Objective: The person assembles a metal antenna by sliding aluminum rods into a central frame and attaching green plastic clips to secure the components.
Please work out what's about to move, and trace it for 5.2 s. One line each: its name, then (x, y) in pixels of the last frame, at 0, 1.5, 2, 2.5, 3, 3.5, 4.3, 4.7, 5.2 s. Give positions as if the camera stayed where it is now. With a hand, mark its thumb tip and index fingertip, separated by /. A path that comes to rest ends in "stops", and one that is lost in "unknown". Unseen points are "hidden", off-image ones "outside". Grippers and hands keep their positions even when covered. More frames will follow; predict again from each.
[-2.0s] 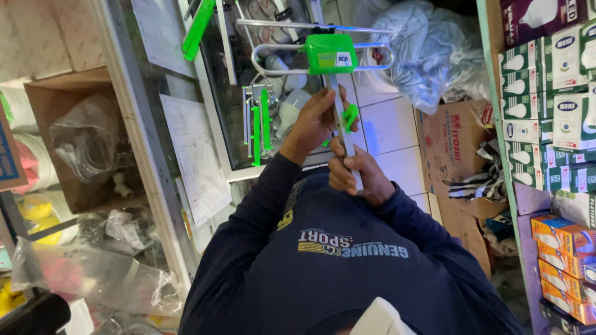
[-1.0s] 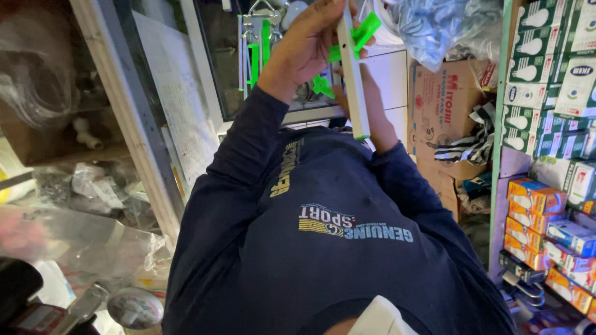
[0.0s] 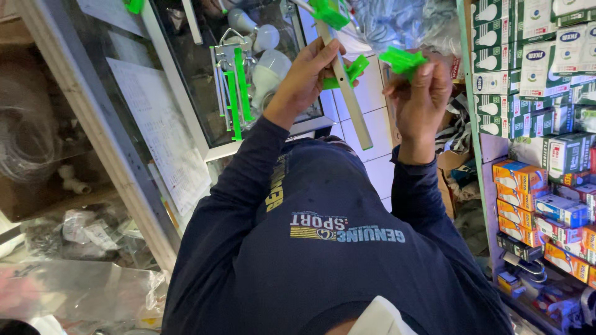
green plastic clip: (347, 73) (342, 80) (336, 83) (333, 84) (336, 83) (337, 81) (342, 76) stops
green plastic clip: (402, 60) (377, 58) (350, 72) (345, 77) (348, 75) (349, 72) stops
left hand: (333, 43)/(340, 52) (333, 45)/(340, 53) (335, 46)/(342, 51) (333, 46)/(343, 51) (339, 61)/(348, 53) (339, 64)/(346, 49) (340, 79)/(351, 58) (334, 82)/(349, 56) (336, 80)/(345, 61)
right hand: (426, 65)/(409, 61) (376, 67)/(394, 26) (353, 76)/(361, 52) (347, 75)/(352, 60) (351, 69)/(357, 59) (349, 63)/(359, 48) (352, 63)/(359, 56) (347, 67)/(353, 56) (345, 72)/(354, 58)

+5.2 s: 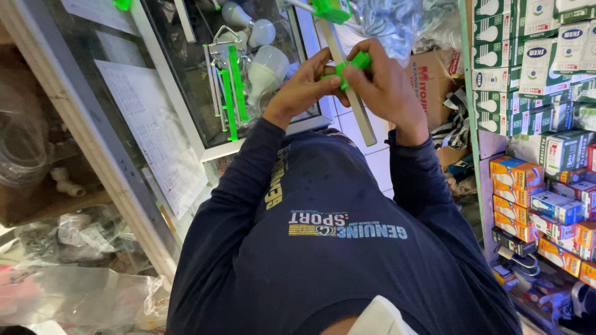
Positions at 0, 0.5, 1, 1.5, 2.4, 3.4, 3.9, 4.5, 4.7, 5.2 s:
metal antenna frame with green box: (330, 11) (328, 10) (322, 12) (313, 10) (326, 7) (336, 12) (377, 27) (399, 15) (389, 15) (377, 9)
green plastic clip: (343, 73) (346, 68) (341, 76) (339, 73) (346, 73) (355, 87) (375, 97) (387, 95) (384, 94) (370, 84)
green plastic clip: (351, 68) (353, 65) (348, 72) (345, 71) (352, 66) (361, 84) (379, 95) (390, 95) (389, 94) (375, 83)
left hand: (337, 79)/(346, 59) (336, 78)/(347, 50) (329, 84)/(345, 63) (325, 86)/(337, 82) (329, 82)/(342, 84) (341, 79)/(351, 82) (358, 95)/(360, 98) (382, 99)/(396, 79) (383, 102)/(396, 79) (369, 93)/(374, 68)
right hand: (347, 71)/(356, 57) (342, 77)/(353, 46) (343, 111)/(353, 83) (339, 90)/(357, 84) (352, 57)/(364, 65) (354, 90)/(358, 82) (378, 95)/(371, 94) (403, 82)/(379, 98) (395, 82)/(378, 99) (388, 74)/(354, 74)

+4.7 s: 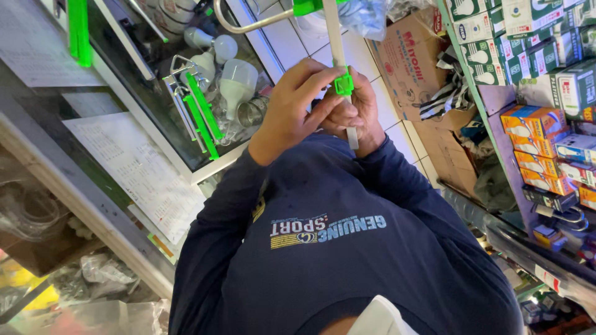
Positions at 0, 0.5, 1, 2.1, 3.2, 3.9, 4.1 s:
metal antenna frame with green box: (323, 6) (305, 6) (314, 2) outside outside outside (261, 3)
green plastic clip: (342, 85) (321, 80) (318, 78) (324, 75) (315, 75) (295, 74) (294, 76)
green plastic clip: (346, 84) (327, 78) (319, 77) (324, 74) (315, 74) (296, 72) (297, 73)
left hand: (339, 95)/(341, 71) (321, 90)/(316, 66) (296, 79)/(306, 78) (325, 85)/(325, 66) (260, 140)/(242, 129) (268, 109)/(259, 93) (274, 73)/(265, 59)
right hand: (356, 68)/(341, 90) (341, 65)/(306, 73) (308, 98)/(322, 53) (322, 103)/(331, 42) (313, 101)/(303, 53) (288, 95)/(294, 53) (288, 96)/(290, 52)

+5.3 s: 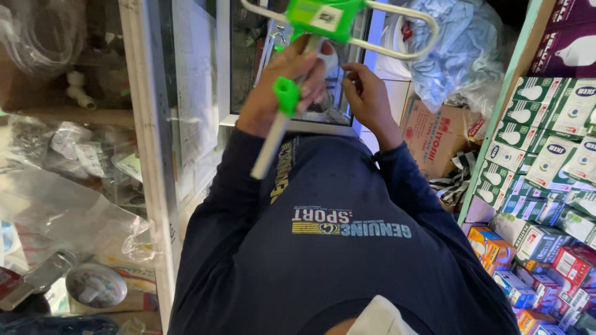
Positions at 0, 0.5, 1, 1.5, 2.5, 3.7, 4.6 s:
metal antenna frame with green box: (323, 16) (305, 5) outside outside (345, 1) (359, 11) (364, 17)
green plastic clip: (285, 95) (261, 100) (251, 96) (269, 90) (315, 79) (345, 90) (351, 92)
green plastic clip: (289, 95) (265, 101) (255, 98) (274, 92) (319, 80) (348, 90) (354, 92)
square aluminum rod with black clips: hidden hidden hidden hidden (488, 73) (520, 71) (448, 38)
left hand: (312, 53)/(329, 50) (288, 53)/(307, 56) (278, 50)/(301, 49) (299, 42)/(318, 38) (338, 38)/(348, 26) (359, 54)/(358, 36) (363, 54)/(362, 39)
right hand: (346, 82)/(345, 69) (305, 15)/outside (312, 16)/(316, 3) outside (522, 95)/(537, 89) outside (506, 26)/(488, 8)

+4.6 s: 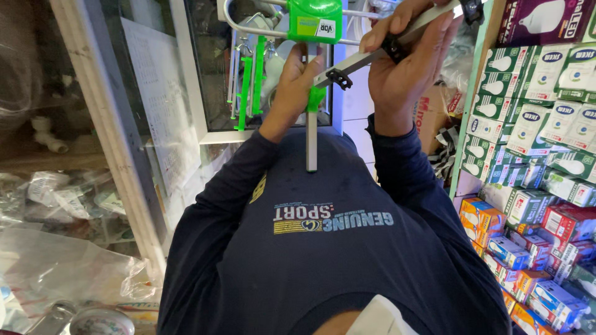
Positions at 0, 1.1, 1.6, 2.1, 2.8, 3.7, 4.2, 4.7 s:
square aluminum rod with black clips: (396, 42) (408, 64) (410, 62) (403, 55) (391, 44) (357, 85) (357, 88) (363, 86)
left hand: (320, 59)/(317, 43) (323, 60)/(321, 44) (322, 60)/(320, 45) (321, 61)/(319, 48) (311, 78)/(302, 48) (322, 106)/(314, 88) (321, 107)/(314, 92) (317, 105)/(313, 91)
right hand: (449, 26)/(430, 9) (464, 66)/(443, 31) (462, 59)/(443, 30) (455, 46)/(434, 24) (420, 43)/(381, 30) (322, 107)/(324, 88) stops

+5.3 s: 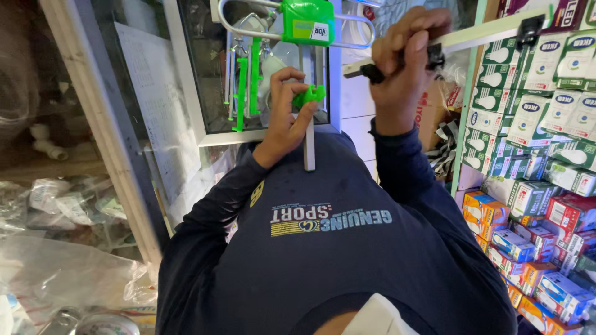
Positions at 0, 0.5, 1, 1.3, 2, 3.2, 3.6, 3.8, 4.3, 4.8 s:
square aluminum rod with black clips: (438, 47) (393, 59) (389, 67) (390, 81) (390, 84) (395, 70) (392, 60) (386, 73) (396, 72) (404, 65)
right hand: (413, 41)/(411, 38) (376, 52)/(372, 47) (368, 53)/(361, 54) (373, 60)/(367, 62) (375, 65)/(363, 63) (387, 51)/(372, 52) (378, 42)/(363, 47) (369, 50)/(355, 53) (392, 53)/(377, 54) (397, 47)/(379, 51)

